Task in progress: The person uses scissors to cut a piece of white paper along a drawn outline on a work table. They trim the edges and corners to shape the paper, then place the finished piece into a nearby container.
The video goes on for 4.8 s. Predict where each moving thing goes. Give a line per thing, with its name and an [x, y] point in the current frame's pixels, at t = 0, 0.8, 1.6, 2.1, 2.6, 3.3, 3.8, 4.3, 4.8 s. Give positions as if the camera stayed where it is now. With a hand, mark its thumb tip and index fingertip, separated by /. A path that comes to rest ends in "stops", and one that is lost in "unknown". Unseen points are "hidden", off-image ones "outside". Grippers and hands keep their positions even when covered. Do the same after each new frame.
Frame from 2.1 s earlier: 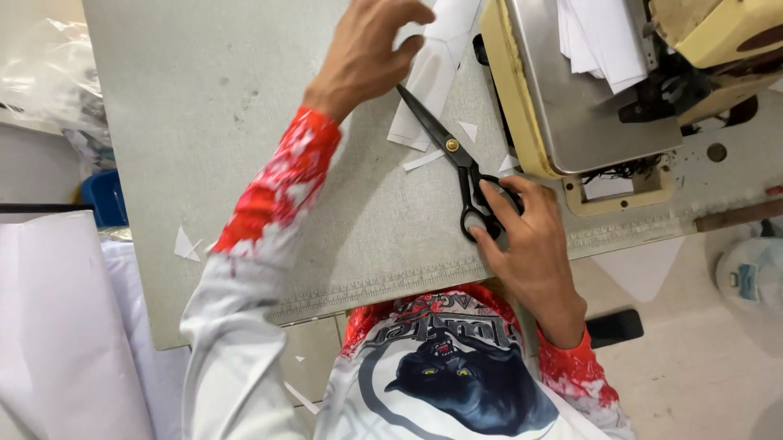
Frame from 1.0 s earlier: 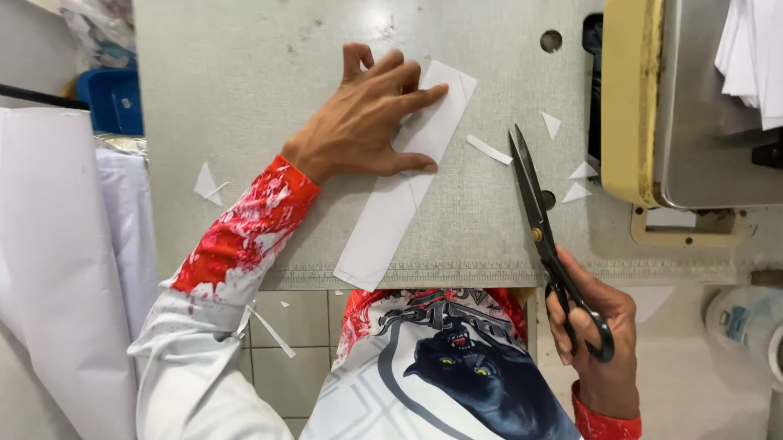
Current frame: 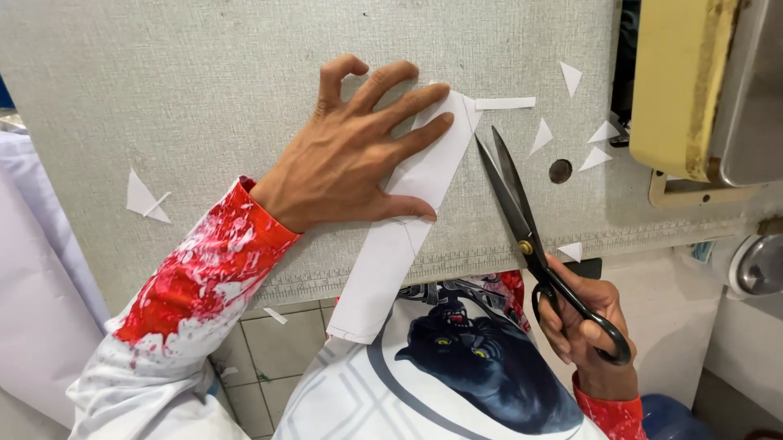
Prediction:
black tailor scissors: [530, 244] [510, 226] [506, 217] [505, 215] [506, 217] [506, 218] [505, 217] [576, 186] [569, 192]
white paper with drawn outline: [404, 214] [410, 211] [411, 207] [413, 204] [413, 204] [415, 199] [413, 199] [378, 161] [397, 171]
thin white paper offcut: [505, 104] [505, 104] [505, 104] [505, 104] [505, 104] [505, 104] [505, 104] [602, 78] [599, 77]
left hand: [444, 215]/[446, 118] [450, 209]/[452, 117] [455, 207]/[455, 118] [457, 206]/[453, 115] [456, 204]/[454, 115] [452, 201]/[456, 114] [452, 202]/[456, 114] [417, 145]/[413, 78] [398, 141]/[426, 115]
right hand: [585, 326]/[549, 256] [545, 310]/[532, 238] [528, 301]/[526, 232] [524, 300]/[524, 233] [522, 302]/[526, 235] [521, 303]/[526, 236] [515, 303]/[527, 235] [570, 262]/[592, 204] [580, 271]/[587, 205]

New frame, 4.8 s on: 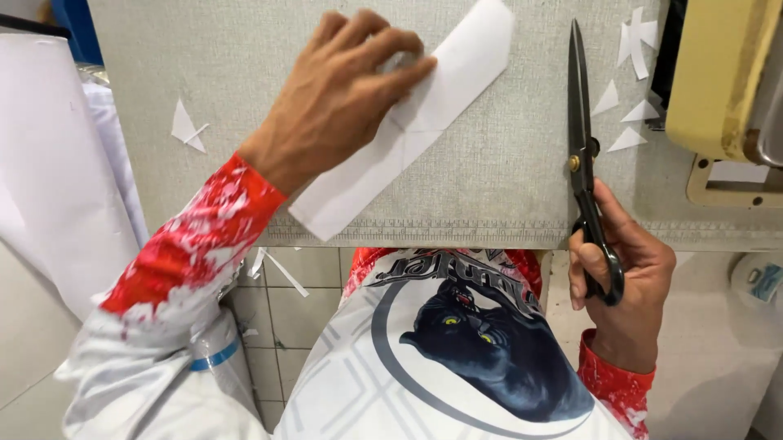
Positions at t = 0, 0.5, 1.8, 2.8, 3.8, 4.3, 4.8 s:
black tailor scissors: [581, 165] [584, 249] [492, 252] [510, 229] [517, 237] [511, 231] [513, 231]
white paper with drawn outline: [406, 126] [428, 118] [425, 105] [434, 108] [440, 111] stops
left hand: [408, 93]/[435, 65] [402, 118]/[443, 78] [401, 100]/[436, 58] [420, 144]/[443, 58] [422, 155]/[446, 65] stops
right hand: [580, 246]/[602, 183] [622, 334]/[608, 257] [542, 327]/[514, 257] [532, 308]/[531, 238] [532, 316]/[539, 247] stops

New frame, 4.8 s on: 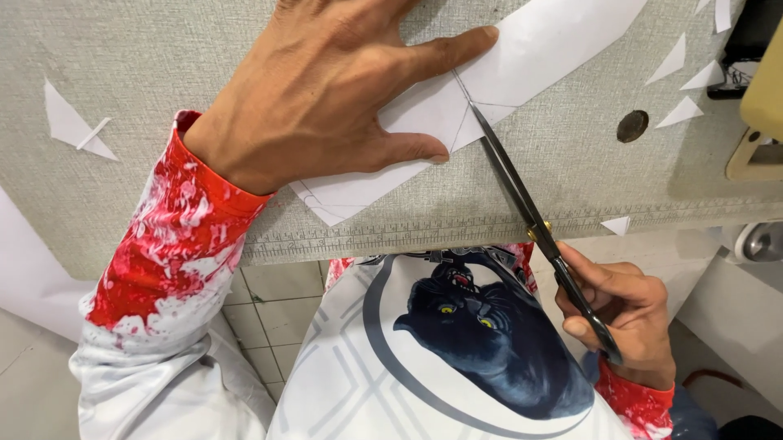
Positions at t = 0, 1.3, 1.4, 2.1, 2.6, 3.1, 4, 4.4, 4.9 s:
black tailor scissors: [540, 230] [533, 222] [532, 220] [534, 218] [533, 215] [533, 214] [539, 223] [547, 219] [655, 187]
white paper with drawn outline: [469, 98] [474, 101] [473, 102] [476, 104] [476, 102] [475, 102] [452, 71] [373, 113] [393, 158]
right hand: [563, 328]/[565, 246] [565, 319]/[560, 234] [563, 317]/[561, 233] [561, 318]/[563, 232] [557, 315]/[559, 226] [564, 311]/[559, 224] [555, 312]/[566, 233] [552, 306]/[570, 230] [616, 309]/[668, 207]

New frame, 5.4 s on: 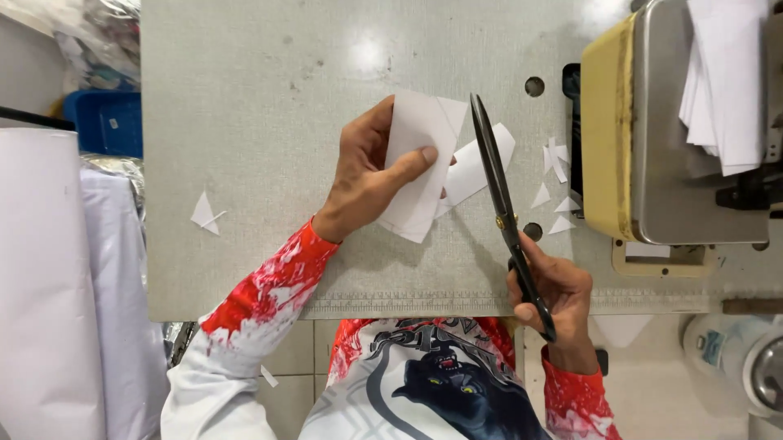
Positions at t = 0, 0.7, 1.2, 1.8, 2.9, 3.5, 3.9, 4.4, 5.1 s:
white paper with drawn outline: [422, 165] [430, 176] [433, 177] [434, 179] [432, 180] [433, 181] [434, 180] [434, 178] [429, 175]
left hand: [439, 148]/[432, 128] [443, 157]/[440, 139] [446, 157]/[444, 142] [447, 161]/[450, 135] [449, 162]/[450, 134] [449, 164]/[450, 136] [449, 163]/[451, 134] [447, 162]/[448, 135] [441, 161]/[446, 133]
right hand: [512, 311]/[518, 238] [525, 319]/[512, 238] [525, 317]/[516, 236] [527, 311]/[518, 232] [528, 311]/[519, 233] [524, 312]/[519, 234] [523, 310]/[520, 235] [519, 307]/[521, 235] [514, 305]/[519, 237]

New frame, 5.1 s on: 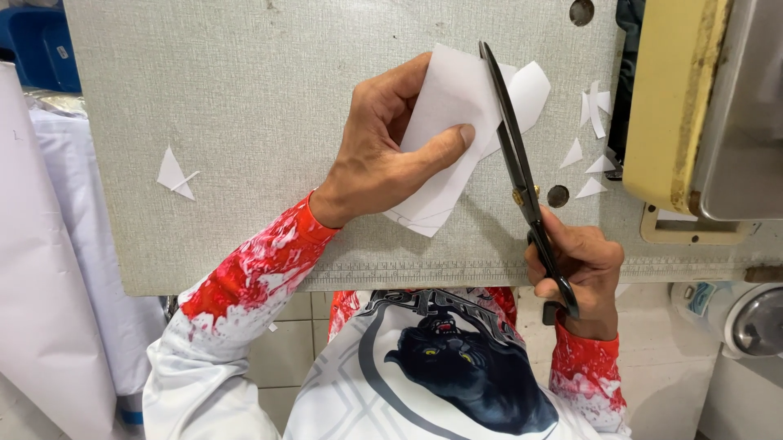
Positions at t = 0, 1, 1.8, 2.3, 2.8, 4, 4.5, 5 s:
black tailor scissors: [526, 196] [538, 188] [533, 193] [545, 192] stops
white paper with drawn outline: [445, 137] [402, 30] [404, 38] [438, 63] [433, 60] stops
left hand: [469, 128]/[478, 89] [428, 54]/outside [422, 56]/[413, 13] [468, 94]/[479, 117] [459, 87]/[473, 124] [465, 90]/[483, 115] [466, 90]/[484, 113] [467, 94]/[479, 108]
right hand: [536, 291]/[545, 212] [556, 290]/[559, 203] [553, 295]/[554, 208] [563, 295]/[567, 208] [560, 294]/[563, 208] [557, 295]/[562, 208] stops

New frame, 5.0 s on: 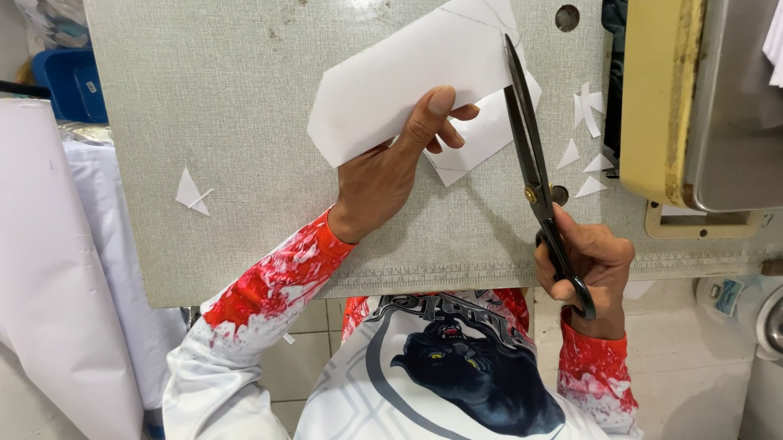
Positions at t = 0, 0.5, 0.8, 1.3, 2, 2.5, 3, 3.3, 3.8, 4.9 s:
black tailor scissors: [537, 194] [539, 194] [538, 193] [538, 192] [539, 194] [546, 192] [548, 194] [534, 201] [529, 207] [526, 209]
white paper with drawn outline: [411, 77] [416, 78] [416, 79] [414, 78] [417, 78] [429, 89] [429, 89] [393, 91] [381, 92] [376, 92]
left hand: [446, 105]/[463, 117] [451, 108]/[467, 114] [450, 109]/[465, 116] [450, 107]/[466, 111] [451, 103]/[466, 120] [464, 119]/[479, 118] [465, 118]/[476, 116] [449, 107]/[451, 91] [444, 118]/[437, 106] [442, 119]/[430, 104]
right hand: [552, 294]/[560, 208] [554, 293]/[561, 209] [548, 290]/[560, 209] [547, 289]/[559, 208] [553, 292]/[562, 211] [560, 291]/[569, 210] [555, 294]/[567, 210] [554, 300]/[555, 216] [558, 303]/[551, 220] [550, 306]/[547, 223]

